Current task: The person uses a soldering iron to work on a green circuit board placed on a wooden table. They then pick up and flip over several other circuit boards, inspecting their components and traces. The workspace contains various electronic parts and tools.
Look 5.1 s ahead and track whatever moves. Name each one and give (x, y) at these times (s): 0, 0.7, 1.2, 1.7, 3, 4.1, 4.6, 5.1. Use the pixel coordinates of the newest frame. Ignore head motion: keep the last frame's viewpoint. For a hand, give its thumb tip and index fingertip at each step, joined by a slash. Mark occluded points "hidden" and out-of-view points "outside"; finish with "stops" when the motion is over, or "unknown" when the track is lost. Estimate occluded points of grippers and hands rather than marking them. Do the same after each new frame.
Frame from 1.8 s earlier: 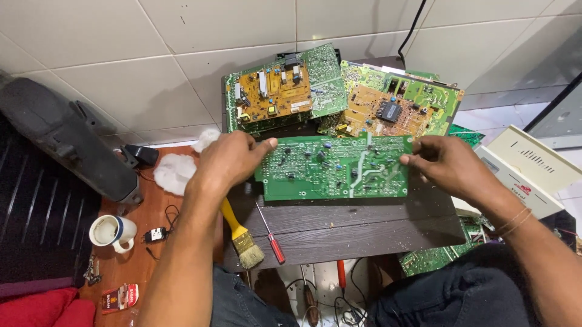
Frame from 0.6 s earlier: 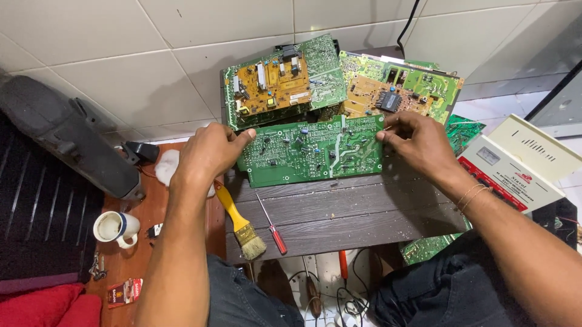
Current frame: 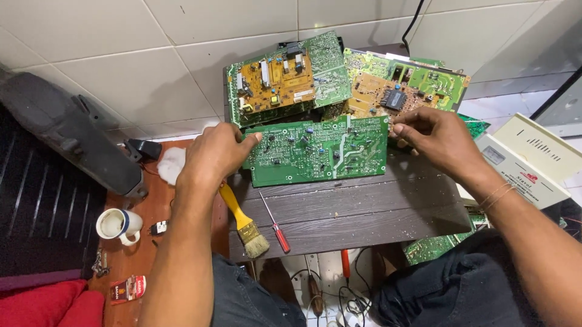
left hand: (257, 139)/(244, 155) (265, 136)/(242, 144) (264, 136)/(241, 141) (264, 135)/(249, 119) (272, 137)/(264, 138) (278, 140)/(260, 142) (283, 145)/(260, 153) (273, 133)/(258, 141)
right hand: (394, 130)/(396, 122) (401, 148)/(402, 154) (402, 150)/(403, 156) (400, 160)/(401, 163) (398, 172)/(396, 167) (404, 181)/(402, 177) (406, 183)/(405, 178) (407, 185)/(405, 181)

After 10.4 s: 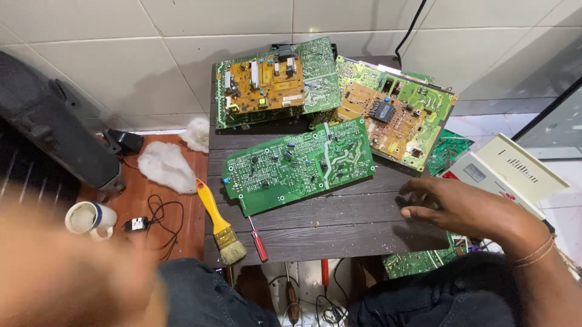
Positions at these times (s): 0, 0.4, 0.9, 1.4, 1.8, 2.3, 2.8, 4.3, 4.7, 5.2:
left hand: (114, 130)/(150, 81) (216, 97)/(217, 99) (232, 109)/(226, 108) (236, 112)/(226, 105) (249, 123)/(230, 99) (290, 158)/(281, 135) (293, 156)/(277, 138) (272, 168)/(277, 136) (272, 167)/(279, 135) (279, 160)/(267, 150)
right hand: (403, 214)/(399, 201) (408, 197)/(404, 189) (416, 188)/(413, 182) (417, 175)/(415, 180) (411, 173)/(411, 183) (409, 179)/(409, 185) (409, 191)/(407, 192) (408, 193)/(407, 192) stops

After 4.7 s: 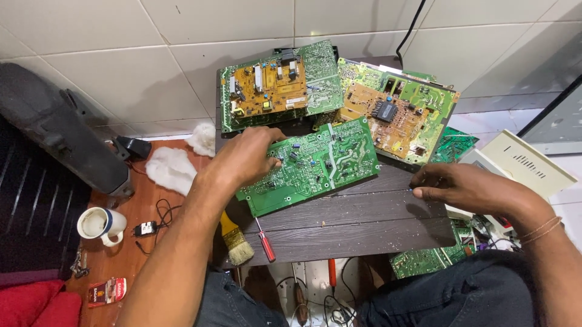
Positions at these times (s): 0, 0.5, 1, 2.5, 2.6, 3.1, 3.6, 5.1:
long green circuit board: (304, 166) (308, 164) (306, 157) (287, 133) (287, 133) (289, 135) (298, 136) (319, 184)
left hand: (278, 169)/(285, 137) (285, 162)/(274, 152) (280, 133)/(275, 132) (250, 111)/(246, 110) (251, 112)/(246, 111) (252, 116)/(256, 115) (257, 114)/(261, 119) (278, 160)/(277, 156)
right hand: (414, 193)/(412, 191) (416, 196)/(413, 193) (417, 198)/(415, 194) (414, 197)/(413, 193) (415, 198)/(413, 194) (413, 197)/(412, 196) (410, 185)/(410, 179) (412, 188)/(407, 178)

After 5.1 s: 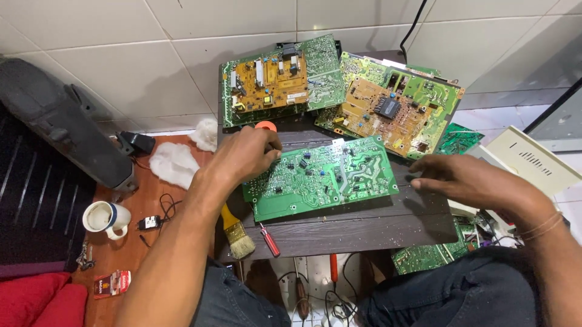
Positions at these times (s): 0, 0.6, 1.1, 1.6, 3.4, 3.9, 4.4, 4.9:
tan circuit board with black socket and green underside: hidden hidden hidden hidden hidden hidden (569, 165) (355, 121)
left hand: (279, 155)/(278, 151) (277, 144)/(275, 139) (270, 140)/(269, 138) (250, 119)/(243, 119) (244, 129)/(232, 115) (244, 129)/(232, 115) (284, 110)/(265, 96) (293, 115)/(276, 147)
right hand: (414, 184)/(409, 174) (414, 185)/(411, 180) (413, 191)/(409, 188) (440, 184)/(433, 178) unknown

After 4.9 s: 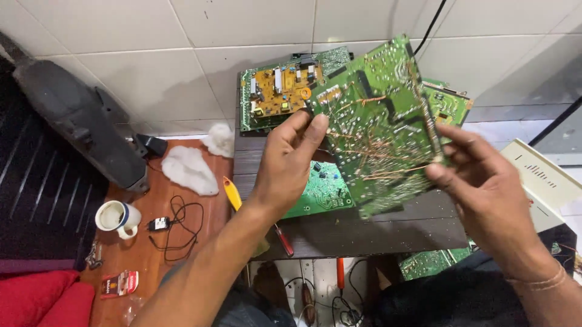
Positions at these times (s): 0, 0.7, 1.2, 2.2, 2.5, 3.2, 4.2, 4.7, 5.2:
tan circuit board with black socket and green underside: (377, 127) (419, 177) (431, 174) (442, 182) (426, 177) (413, 159) (416, 156) (419, 157) (431, 163)
left hand: (323, 120)/(304, 149) (386, 162)/(376, 138) (366, 140)/(370, 144) (370, 145)/(387, 163) (377, 167)/(348, 144) (361, 156)/(365, 138) (357, 162)/(362, 136) (360, 172)/(365, 146) (389, 181)/(392, 145)
right hand: (432, 175)/(436, 131) (449, 190)/(449, 168) (466, 188)/(442, 186) (455, 194)/(452, 195) (428, 193)/(432, 190) (471, 179)/(487, 149) (469, 182)/(480, 160) (471, 180)/(484, 160) (495, 178)/(520, 146)

